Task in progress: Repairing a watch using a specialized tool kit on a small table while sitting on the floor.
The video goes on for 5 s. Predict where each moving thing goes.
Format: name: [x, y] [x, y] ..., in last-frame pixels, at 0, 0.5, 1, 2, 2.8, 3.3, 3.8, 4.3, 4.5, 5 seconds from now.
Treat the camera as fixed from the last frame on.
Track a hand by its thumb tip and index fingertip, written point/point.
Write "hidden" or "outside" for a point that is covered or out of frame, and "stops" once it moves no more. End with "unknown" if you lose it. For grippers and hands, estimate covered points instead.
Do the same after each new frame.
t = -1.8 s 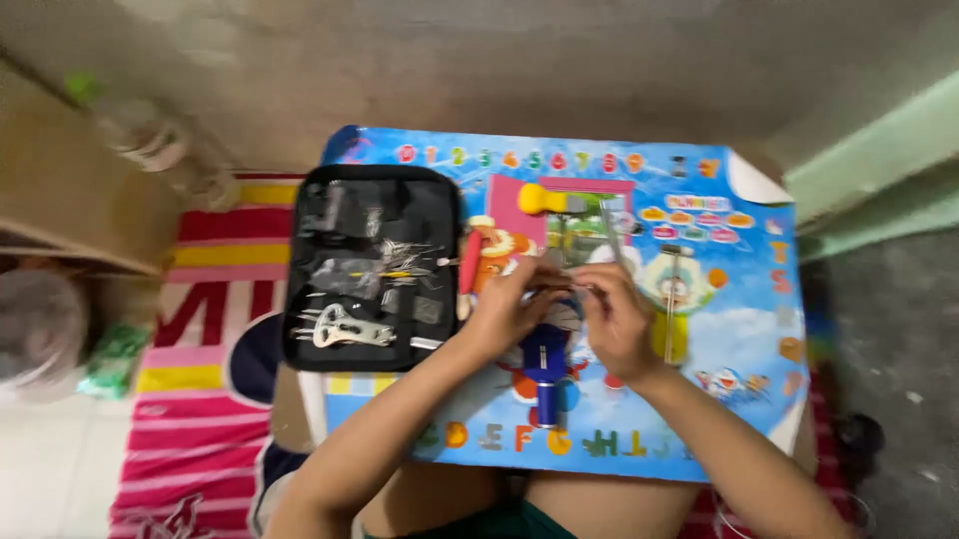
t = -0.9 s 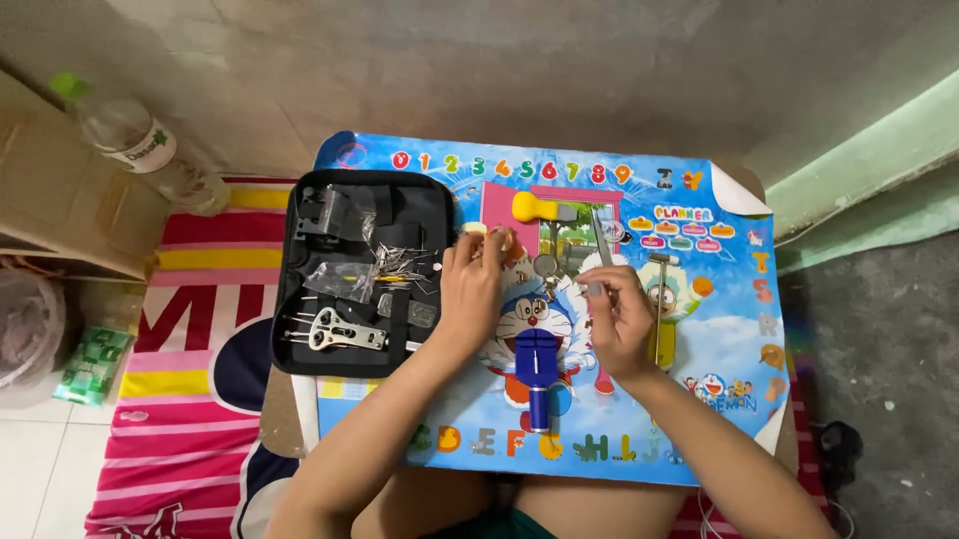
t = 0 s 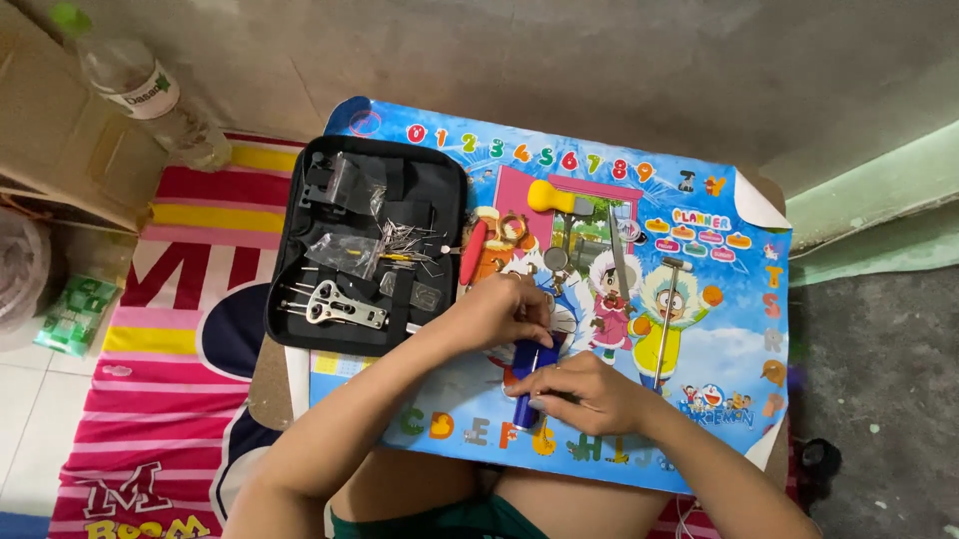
blue link remover tool: [532, 374] [535, 368] [534, 364] [536, 357] stops
gold watch band link piece: [545, 328] [546, 327] [543, 323] [534, 315] stops
left hand: [551, 345]/[541, 328] [543, 344]/[534, 331] [541, 339]/[532, 326] [529, 332]/[532, 308] [525, 315]/[520, 307] [530, 313]/[532, 301] stops
right hand: [533, 398]/[540, 407] [531, 384]/[535, 399] [524, 386]/[532, 397] [525, 386]/[534, 397] [525, 384]/[533, 391] [542, 370]/[536, 384] [556, 304]/[548, 297] [552, 304]/[546, 300] stops

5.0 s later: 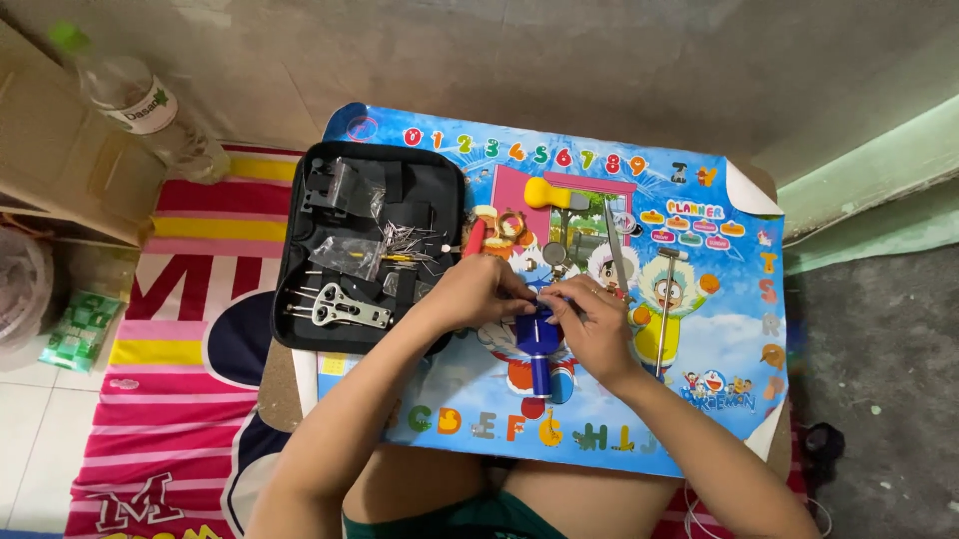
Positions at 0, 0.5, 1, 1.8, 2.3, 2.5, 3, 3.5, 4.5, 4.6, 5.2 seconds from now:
right hand: [550, 291]/[543, 292] [532, 303]/[530, 310] [530, 307]/[527, 310] [557, 296]/[545, 297] [564, 306]/[550, 317] [577, 305]/[572, 317] [570, 307]/[562, 316] [573, 296]/[558, 297] [553, 300]/[543, 302] stops

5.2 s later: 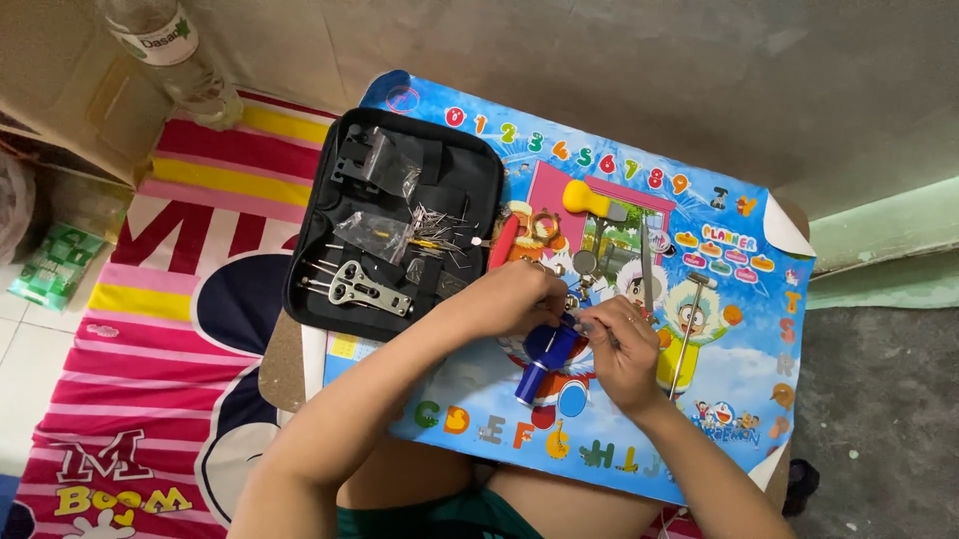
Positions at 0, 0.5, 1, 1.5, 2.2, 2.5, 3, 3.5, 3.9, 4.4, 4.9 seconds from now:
small metal hammer: [691, 322] [691, 322] [691, 322] [691, 322] [691, 322] [691, 322] [691, 322] [680, 329] [683, 344] [624, 369] [594, 364]
left hand: [552, 323]/[553, 318] [553, 323]/[555, 317] [553, 321]/[554, 318] [553, 324]/[553, 317] [566, 335]/[585, 298] [562, 336]/[585, 291] [575, 337]/[585, 324] [573, 334]/[579, 325] [570, 330]/[578, 326] [575, 337]/[574, 327] [567, 333]/[570, 327]
right hand: [588, 316]/[576, 319] [583, 321]/[573, 325] [580, 327]/[567, 331] [565, 329]/[559, 336] [562, 317]/[566, 327] [564, 320]/[568, 328] [570, 319]/[579, 343] [662, 390]/[683, 376] [685, 382]/[688, 380] [643, 458]/[623, 436] [616, 443]/[601, 423]

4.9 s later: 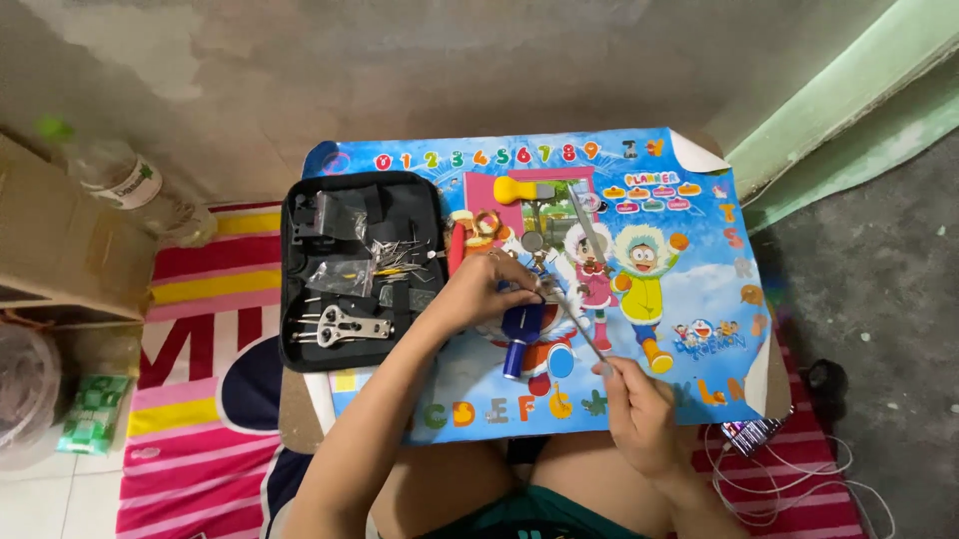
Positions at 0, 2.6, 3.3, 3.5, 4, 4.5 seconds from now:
small metal hammer: [575, 320] [621, 260] stops
gold watch band link piece: [541, 293] [513, 289] [513, 289] [513, 289] [513, 289] hidden
smartphone with lit screen: [752, 431] [752, 409] [758, 413] [760, 414] [757, 413] [847, 393]
right hand: [609, 376]/[594, 366] [748, 420]/[802, 417] [746, 418]/[808, 419] [747, 418]/[807, 418] [799, 411]/[815, 416] [697, 288]/[683, 277]

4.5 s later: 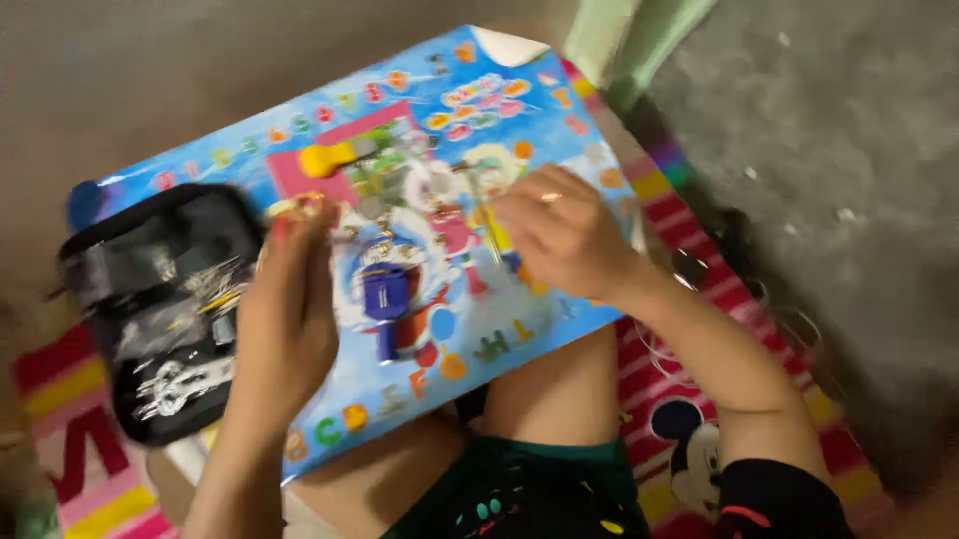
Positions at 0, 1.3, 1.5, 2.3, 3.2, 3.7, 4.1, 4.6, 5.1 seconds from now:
left hand: [323, 267]/[340, 228] [346, 270]/[346, 247] [349, 261]/[347, 241] [332, 249]/[335, 234] [343, 240]/[337, 228] [361, 237]/[367, 233] [352, 243]/[374, 236] [358, 233]/[364, 222] [356, 237]/[366, 228]
right hand: [522, 211]/[501, 206] [366, 255]/[372, 255] [371, 243]/[374, 245] [371, 237]/[367, 234] [387, 239]/[381, 237] [372, 227]/[367, 235] [375, 251]/[372, 246] [396, 291]/[377, 284] [365, 291]/[360, 291]

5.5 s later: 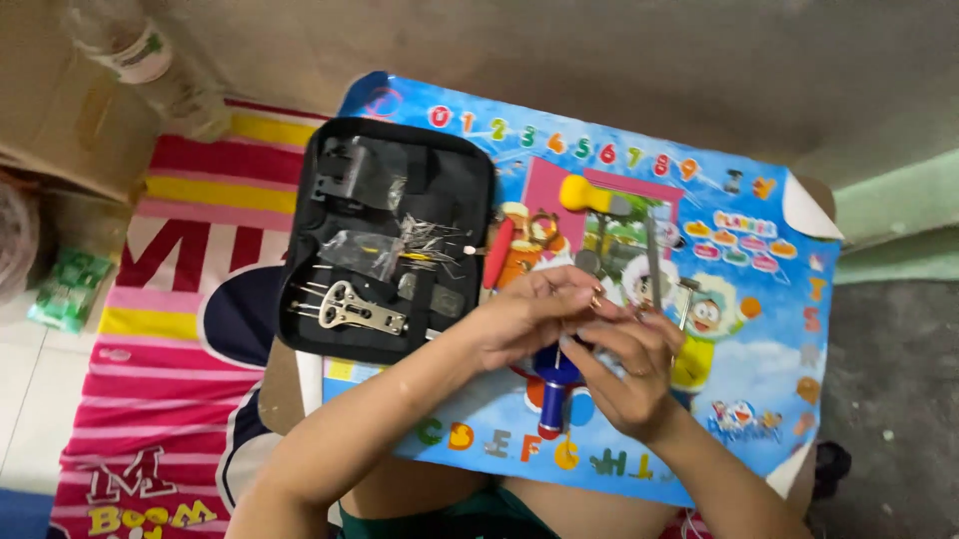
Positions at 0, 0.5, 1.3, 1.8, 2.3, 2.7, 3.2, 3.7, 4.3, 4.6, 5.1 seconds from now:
gold watch band link piece: [596, 298] [595, 303] [584, 283] [579, 302] [593, 329] [585, 327] [581, 324] [585, 316] [570, 339] [574, 325] [570, 334]
thin metal pin punch: [559, 352] [585, 340] hidden hidden [631, 319] [624, 324] [604, 343] [609, 332] hidden hidden hidden
left hand: [590, 298]/[600, 292] [587, 296]/[596, 291] [584, 283]/[580, 275] [578, 302]/[577, 290] [577, 346]/[586, 312] [572, 344]/[578, 322] [572, 344]/[581, 322] [583, 308]/[585, 291] [584, 322]/[585, 301] [584, 336]/[579, 308] [558, 357]/[574, 324]
right hand: [584, 352]/[562, 341] [610, 359]/[589, 354] [634, 360]/[630, 349] [633, 344]/[616, 327] [631, 321]/[633, 298] [623, 324]/[620, 304] [610, 339]/[599, 329] [636, 348]/[617, 321] [583, 346]/[579, 342] [579, 337]/[579, 338] [582, 344]/[580, 332]

